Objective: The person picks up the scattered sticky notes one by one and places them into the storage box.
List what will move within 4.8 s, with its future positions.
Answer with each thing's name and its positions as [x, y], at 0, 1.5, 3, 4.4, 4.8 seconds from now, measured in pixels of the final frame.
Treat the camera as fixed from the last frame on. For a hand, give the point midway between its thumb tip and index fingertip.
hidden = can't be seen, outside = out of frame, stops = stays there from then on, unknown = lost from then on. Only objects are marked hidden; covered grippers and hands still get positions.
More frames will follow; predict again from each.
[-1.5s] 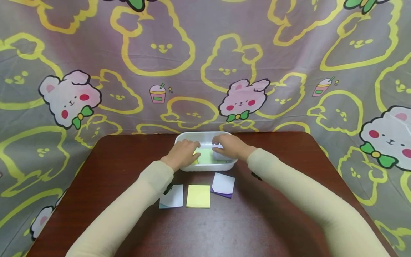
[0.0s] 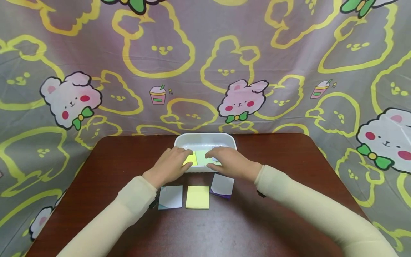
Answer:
light blue sticky note pad: [171, 197] [171, 197] [172, 197] [172, 192] [173, 185]
left hand: [191, 159] [179, 177] [172, 197] [173, 184] [174, 177]
right hand: [206, 163] [201, 185] [200, 188] [199, 187] [198, 185]

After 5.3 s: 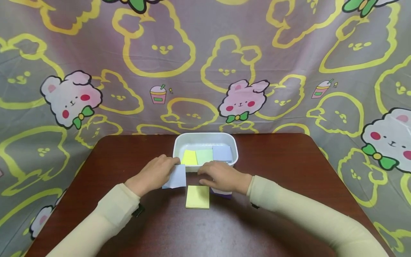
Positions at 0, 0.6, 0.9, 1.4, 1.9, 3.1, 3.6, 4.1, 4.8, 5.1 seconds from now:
light blue sticky note pad: [175, 176] [176, 166] [178, 161] [181, 153] [187, 147] [193, 151] [193, 154] stops
left hand: [175, 168] [175, 156] [176, 150] [179, 144] [184, 138] [192, 144] [192, 146] [192, 146] [193, 151] [194, 147]
right hand: [199, 179] [200, 172] [202, 167] [205, 162] [207, 158] stops

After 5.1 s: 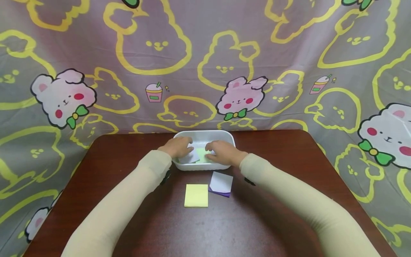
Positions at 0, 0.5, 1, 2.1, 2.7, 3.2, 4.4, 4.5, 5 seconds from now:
left hand: [192, 145] [189, 144] [189, 146] [192, 154] [194, 163] [197, 170] [202, 184] stops
right hand: [205, 154] [206, 153] [208, 154] [212, 164] [216, 173] [217, 177] [220, 183] stops

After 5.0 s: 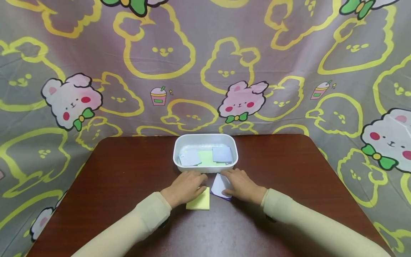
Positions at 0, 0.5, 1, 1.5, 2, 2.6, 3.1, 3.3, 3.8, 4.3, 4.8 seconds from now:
white and purple sticky note pad: [222, 187] [222, 187] [223, 188] [225, 186] [228, 183] [235, 181] [240, 178] [241, 175] [239, 170] [237, 162] [233, 156]
left hand: [205, 186] [205, 185] [205, 186] [206, 185] [209, 184] [216, 181] [220, 179] [220, 177] [219, 172] [215, 167] [212, 163]
right hand: [220, 184] [222, 179] [224, 177] [222, 175] [227, 172] [233, 171] [239, 168] [240, 166] [238, 161] [237, 152] [233, 147]

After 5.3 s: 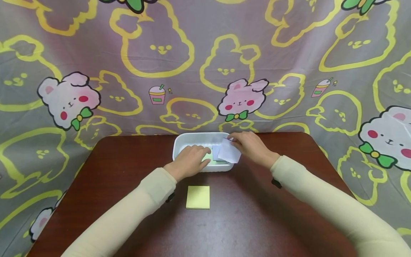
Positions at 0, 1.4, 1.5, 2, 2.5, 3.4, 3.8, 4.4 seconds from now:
white and purple sticky note pad: [229, 151] [222, 150] [222, 151] [222, 151] [221, 152] stops
left hand: [210, 158] [203, 151] [203, 152] [204, 152] [202, 153] [201, 152] stops
right hand: [229, 142] [220, 141] [220, 143] [220, 143] [220, 143] [215, 144] [212, 146] [210, 151]

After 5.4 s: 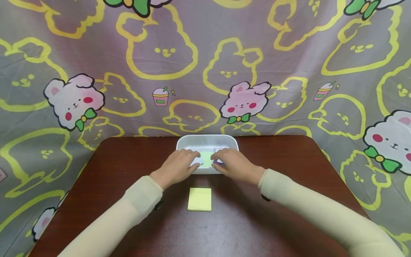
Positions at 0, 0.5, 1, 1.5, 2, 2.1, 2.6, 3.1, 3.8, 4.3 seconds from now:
left hand: [199, 161] [200, 169] [201, 178] [199, 185] [199, 191] [200, 191] [197, 197] [197, 198] [196, 195] [196, 191]
right hand: [211, 164] [213, 171] [213, 180] [212, 190] [210, 193] [210, 194] [211, 195] [211, 194] [212, 191] [213, 187]

